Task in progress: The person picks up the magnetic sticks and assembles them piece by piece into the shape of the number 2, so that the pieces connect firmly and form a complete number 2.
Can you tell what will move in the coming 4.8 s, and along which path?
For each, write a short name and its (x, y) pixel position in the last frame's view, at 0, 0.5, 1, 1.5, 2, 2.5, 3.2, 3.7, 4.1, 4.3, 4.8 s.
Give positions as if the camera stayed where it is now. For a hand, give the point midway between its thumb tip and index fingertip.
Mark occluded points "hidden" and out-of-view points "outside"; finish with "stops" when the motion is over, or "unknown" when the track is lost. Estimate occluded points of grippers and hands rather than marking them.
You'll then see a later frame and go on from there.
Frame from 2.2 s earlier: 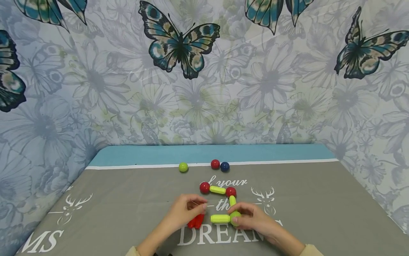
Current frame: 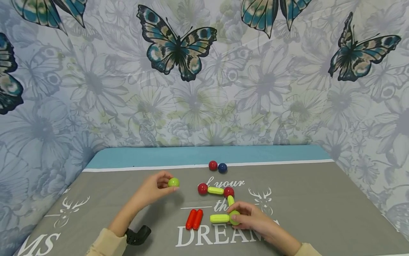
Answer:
green magnetic ball: (174, 183) (199, 213) (205, 217) (207, 217) stops
red magnetic stick: (198, 219) (198, 219) (198, 219) (198, 219) (198, 219) (198, 219) (198, 218) (198, 216) (189, 192) (185, 197) (204, 235)
left hand: (172, 185) (198, 214) (204, 218) (207, 219) (207, 217) (198, 210) (194, 217) (195, 217) (186, 191) (185, 193) (205, 230)

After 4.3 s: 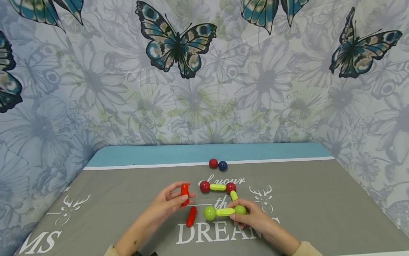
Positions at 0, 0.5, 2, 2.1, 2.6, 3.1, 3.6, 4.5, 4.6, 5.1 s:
red magnetic stick: (185, 195) (204, 233) (207, 233) (207, 233) (209, 236) (208, 237) (209, 239) (209, 237) stops
blue magnetic ball: (222, 166) (222, 166) (222, 166) (222, 166) (222, 166) (222, 166) (222, 165) (232, 196) (230, 214) (217, 254)
left hand: (185, 190) (205, 227) (203, 220) stops
right hand: (224, 211) (223, 211) (222, 207) (222, 207) (226, 202) (225, 164) (217, 163) (228, 195) (226, 212) (213, 255)

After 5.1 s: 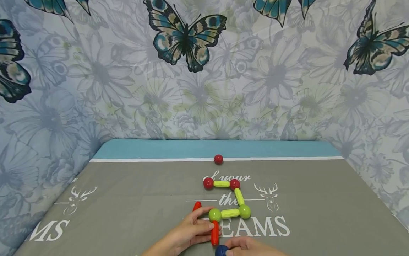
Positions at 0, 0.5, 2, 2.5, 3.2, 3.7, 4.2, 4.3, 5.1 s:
red magnetic stick: (215, 233) (215, 232) (215, 231) (215, 228) (214, 220) stops
red magnetic stick: (197, 206) (197, 206) (197, 206) (197, 206) (196, 208) (194, 207) (198, 204) (198, 205) (227, 239)
blue magnetic ball: (222, 251) (217, 250) (214, 250) (215, 248) (213, 244) stops
left hand: (209, 215) (209, 215) (208, 215) (207, 215) (190, 207) (189, 209) (191, 206) (192, 207) (220, 239)
right hand: (218, 252) (214, 250) (218, 209) stops

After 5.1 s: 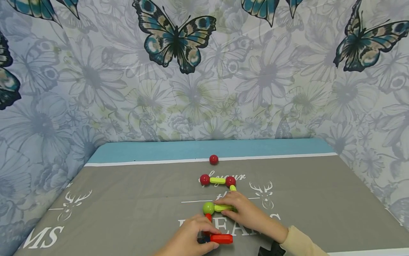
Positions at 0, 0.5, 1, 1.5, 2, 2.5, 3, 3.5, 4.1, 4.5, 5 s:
red magnetic ball: (213, 160) (213, 160) (213, 160) (213, 160) (213, 161) (222, 159) (238, 165) (246, 207) (244, 240) (241, 243) (241, 243)
left hand: (215, 239) (217, 244) (217, 245) (219, 245) (218, 245) (217, 245) (217, 245) (217, 244) (217, 244) (217, 238) (200, 175)
right hand: (212, 208) (212, 208) (214, 202) (225, 155) (207, 158) (215, 159) (232, 165) (240, 208) (238, 239) (235, 242) (235, 242)

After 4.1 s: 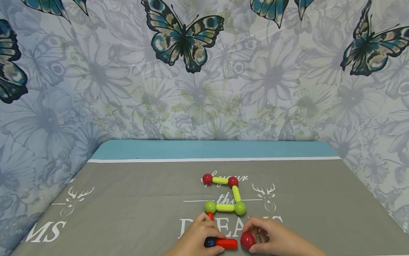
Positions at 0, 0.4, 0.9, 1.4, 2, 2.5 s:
red magnetic stick: (227, 244) (227, 243) (227, 244) (227, 244) (227, 240) (226, 236)
left hand: (221, 244) (221, 238) (203, 175) (204, 181) (204, 180) (203, 178)

